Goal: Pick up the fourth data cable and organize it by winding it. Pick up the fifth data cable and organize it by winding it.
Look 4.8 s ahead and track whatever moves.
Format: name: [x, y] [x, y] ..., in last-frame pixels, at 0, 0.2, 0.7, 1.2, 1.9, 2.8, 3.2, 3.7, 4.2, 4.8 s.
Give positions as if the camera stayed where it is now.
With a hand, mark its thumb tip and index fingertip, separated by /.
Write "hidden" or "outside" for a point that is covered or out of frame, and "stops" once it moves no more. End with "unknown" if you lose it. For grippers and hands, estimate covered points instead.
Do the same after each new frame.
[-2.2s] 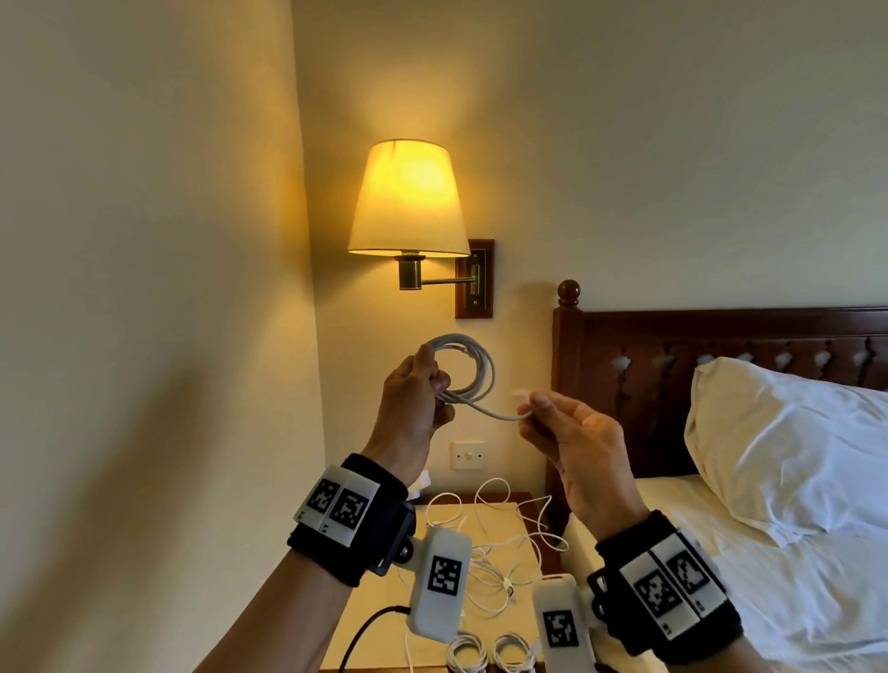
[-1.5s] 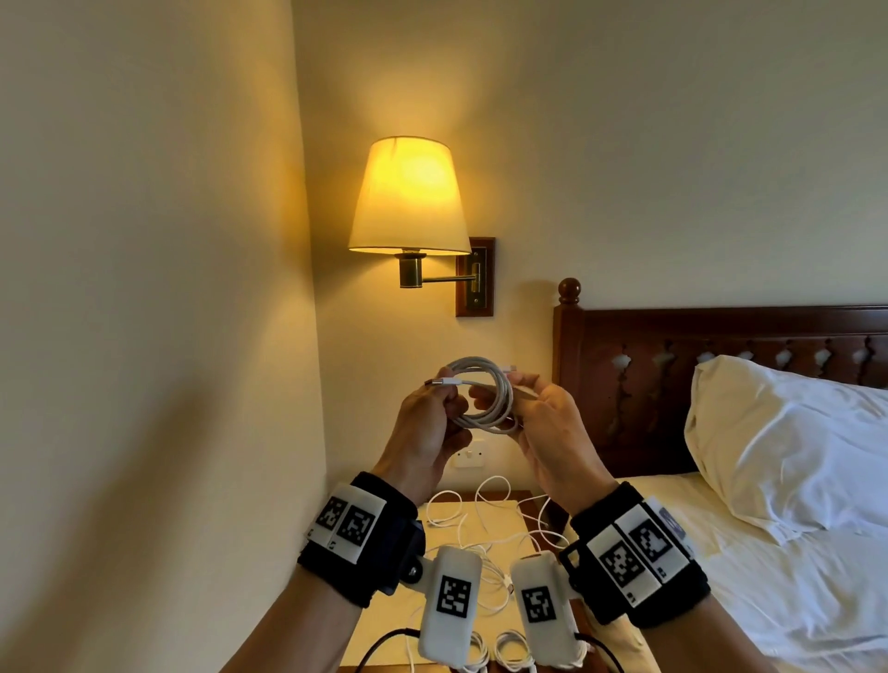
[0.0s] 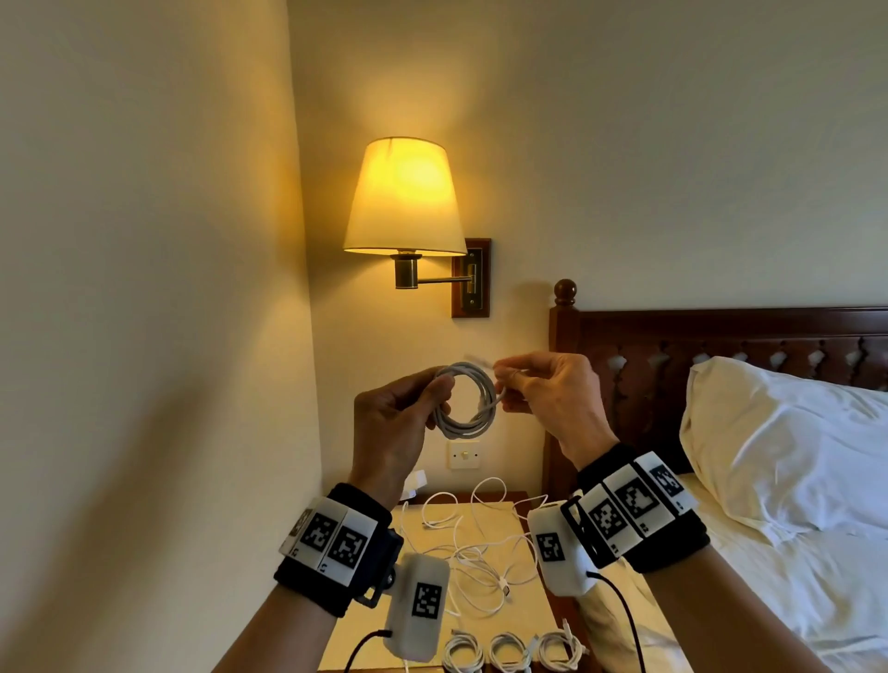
white data cable: [465, 400] [463, 403] [466, 412] [464, 408] [466, 461] hidden hidden hidden hidden [416, 645]
white data cable: [454, 541] [454, 541] [454, 541] [454, 541] [454, 541] [454, 541] [454, 541] [454, 541] [454, 541] [436, 501]
left hand: [448, 383]/[447, 369] [445, 378]/[447, 366] [450, 383]/[452, 372] [441, 384]/[440, 364] [450, 430]/[436, 414] unknown
right hand: [502, 364]/[502, 359] [497, 381]/[483, 379] [496, 380]/[472, 383] [480, 389]/[473, 382] [476, 437]/[469, 429] unknown

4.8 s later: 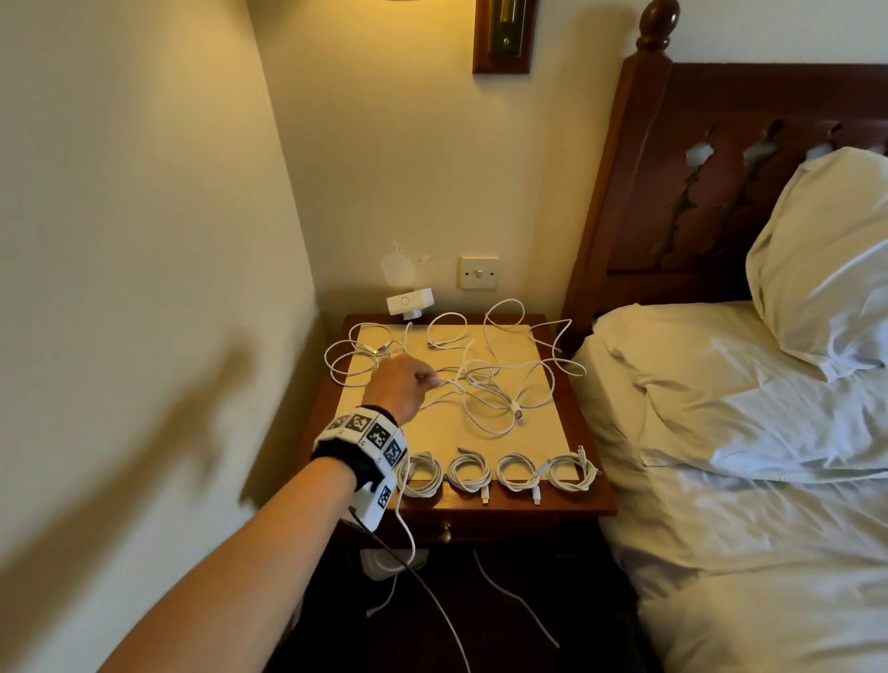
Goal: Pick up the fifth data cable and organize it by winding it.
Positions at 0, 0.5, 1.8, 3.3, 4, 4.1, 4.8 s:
white data cable: [443, 358] [439, 317] outside [459, 113] outside outside outside

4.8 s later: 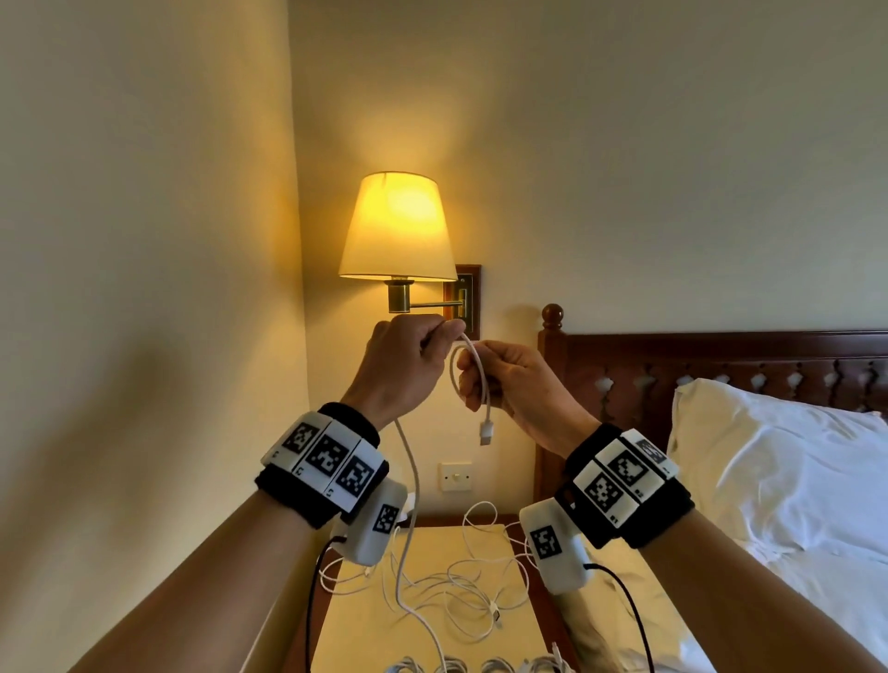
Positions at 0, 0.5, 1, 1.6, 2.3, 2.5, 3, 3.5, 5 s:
white data cable: [463, 368] [456, 390] [485, 404] [459, 402] [492, 384] [484, 398] [472, 409] [478, 389] [485, 393]
left hand: [465, 322]/[451, 360] [442, 356]/[431, 399] [487, 449]/[457, 494] [464, 358]/[435, 394] [458, 486]/[446, 524] [476, 413]/[466, 451] [459, 367]/[453, 401] [429, 415]/[427, 453] [469, 477]/[444, 511]
right hand: [479, 345]/[455, 370] [475, 354]/[460, 370] [485, 357]/[466, 376] [465, 369]/[442, 395] [498, 334]/[480, 352] [477, 361]/[463, 381] [475, 375]/[453, 404] [501, 351]/[488, 361] [505, 352]/[482, 370]

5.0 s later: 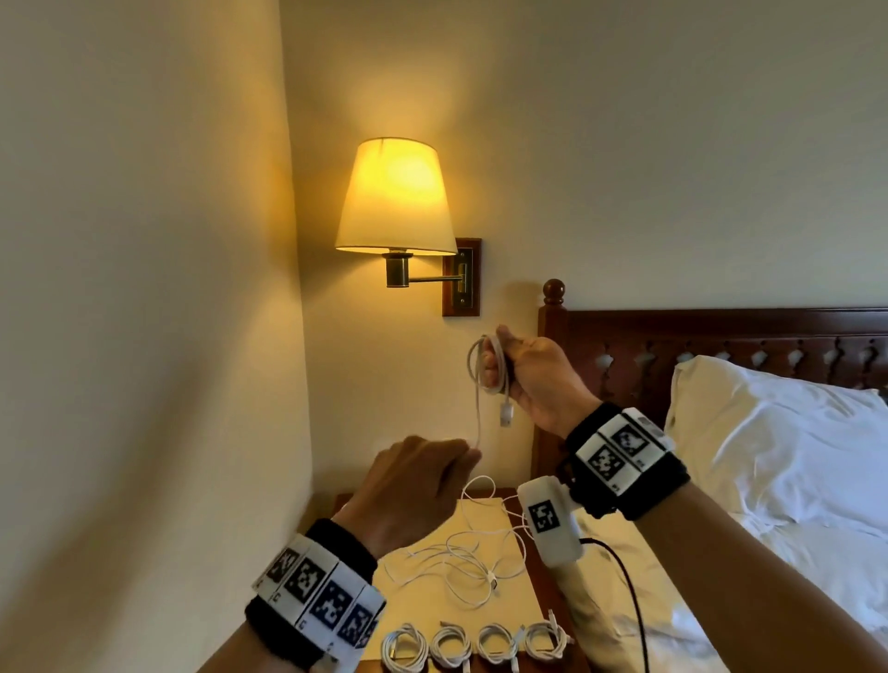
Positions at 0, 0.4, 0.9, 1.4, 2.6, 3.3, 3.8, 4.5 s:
white data cable: [487, 366] [469, 395] [461, 388] [456, 393] [453, 403] [444, 398] [494, 358] [454, 417]
left hand: [470, 451]/[445, 485] [480, 366]/[464, 375] [450, 347]/[459, 388] [436, 355]/[452, 392] [430, 364]/[441, 405] [423, 360]/[442, 396] [396, 404]/[401, 430] [460, 378]/[429, 388]
right hand: [508, 324]/[483, 343] [466, 361]/[446, 384] [472, 344]/[458, 369] [463, 352]/[444, 376] [453, 390]/[469, 377] [465, 383]/[444, 398] [526, 336]/[508, 348] [469, 377]/[454, 409]

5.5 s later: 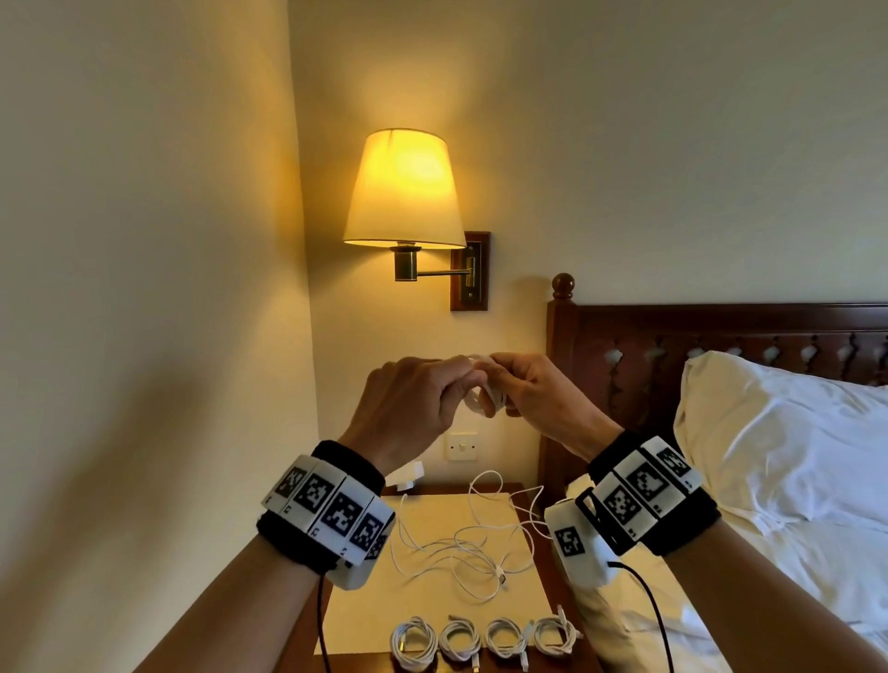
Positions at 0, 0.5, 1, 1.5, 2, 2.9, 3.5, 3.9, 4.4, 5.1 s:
white data cable: [483, 389] [485, 389] [471, 388] [472, 394] [509, 362] [462, 406] [453, 382] [456, 386] [468, 400] [462, 407]
left hand: [482, 376]/[466, 389] [437, 375]/[440, 391] [417, 359]/[421, 363] [460, 361]/[473, 388] [439, 404]/[449, 405] [449, 363]/[456, 403] [416, 354]/[440, 379] [419, 361]/[442, 384] [440, 372]/[455, 402] [433, 380]/[451, 409]
right hand: [484, 361]/[468, 387] [506, 350]/[497, 381] [501, 354]/[490, 382] [496, 358]/[481, 387] [538, 331]/[520, 355] [470, 360]/[463, 356] [510, 399]/[500, 393] [486, 406]/[474, 403] [474, 386]/[502, 354] [470, 378]/[470, 367]

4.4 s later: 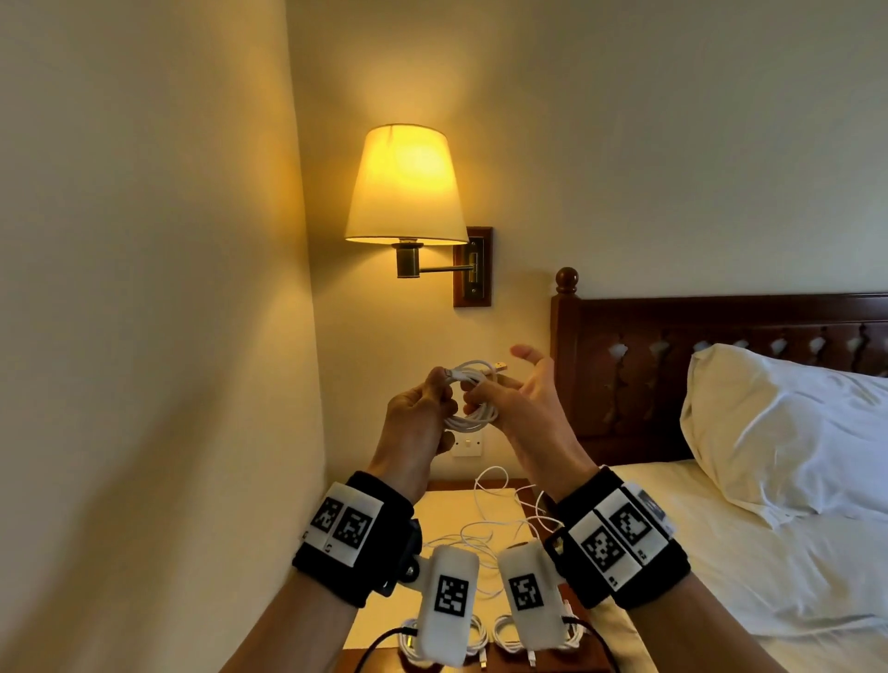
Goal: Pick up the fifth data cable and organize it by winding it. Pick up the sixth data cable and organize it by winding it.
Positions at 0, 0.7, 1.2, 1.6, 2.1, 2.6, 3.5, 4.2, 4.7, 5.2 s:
white data cable: [472, 395] [465, 402] [464, 423] [416, 519] hidden hidden hidden hidden [367, 632] [367, 632]
left hand: [443, 368]/[459, 398] [436, 376]/[454, 405] [434, 412]/[451, 431] [397, 530]/[401, 530] unknown
right hand: [477, 381]/[505, 349] [473, 374]/[473, 362] [473, 413]/[483, 397] [491, 578]/[495, 553] unknown

